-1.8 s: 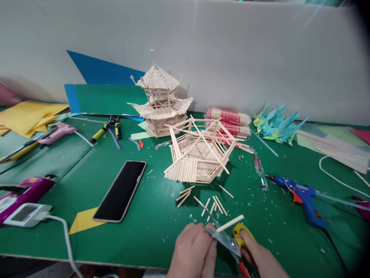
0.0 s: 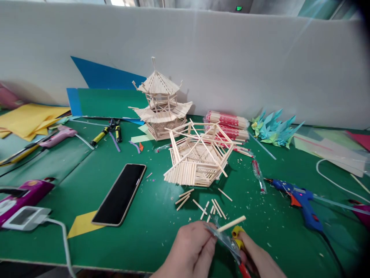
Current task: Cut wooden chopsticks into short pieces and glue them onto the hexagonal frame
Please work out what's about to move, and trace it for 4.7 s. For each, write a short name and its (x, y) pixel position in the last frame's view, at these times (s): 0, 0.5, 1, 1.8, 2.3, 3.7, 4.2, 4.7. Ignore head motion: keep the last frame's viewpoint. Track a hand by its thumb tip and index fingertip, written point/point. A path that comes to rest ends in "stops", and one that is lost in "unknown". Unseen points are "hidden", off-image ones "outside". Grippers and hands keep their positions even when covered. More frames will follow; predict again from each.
scissors with red and yellow handles: hidden hidden (236, 251) (237, 256) hidden (256, 203) stops
wooden chopstick: (220, 229) (221, 230) (220, 228) (219, 234) (207, 211) hidden hidden hidden
left hand: (213, 236)/(222, 253) (214, 238)/(221, 253) (213, 237)/(220, 252) (217, 239)/(222, 261) (209, 218)/(213, 234) unknown

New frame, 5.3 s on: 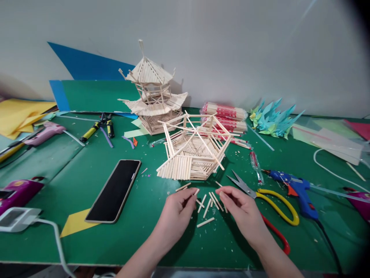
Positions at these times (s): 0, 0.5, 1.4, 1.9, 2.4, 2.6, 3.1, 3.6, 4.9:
wooden chopstick: (190, 201) (194, 215) (200, 220) (198, 218) (201, 219) (201, 220) (204, 220) (206, 212) (183, 206)
short wooden chopstick piece: (223, 201) (204, 207) (204, 210) (205, 205) (206, 207) (206, 207) (210, 206) (211, 204) (212, 199)
left hand: (197, 196)/(203, 202) (206, 197)/(205, 207) (210, 203)/(211, 209) (209, 204)/(212, 210) (211, 206)/(216, 220) (211, 208)/(214, 219) (209, 206)/(216, 219) (211, 210)/(215, 223) (183, 212)/(187, 211)
right hand: (220, 194)/(217, 195) (208, 194)/(205, 194) (208, 200)/(209, 191) (206, 203)/(203, 204) (208, 200)/(209, 206) (208, 200)/(208, 204) (209, 191)/(211, 200) (211, 188)/(212, 195) (206, 194)/(203, 195)

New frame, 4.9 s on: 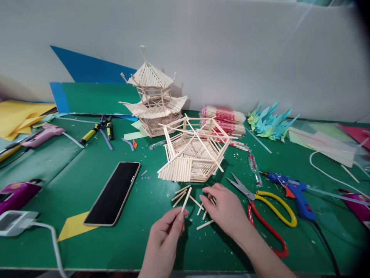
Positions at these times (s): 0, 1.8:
scissors with red and yellow handles: (251, 197) (239, 229)
wooden chopstick: (183, 208) (201, 204)
left hand: (183, 215)/(187, 214) (203, 209)/(208, 218)
right hand: (206, 196)/(202, 197) (244, 261)/(237, 224)

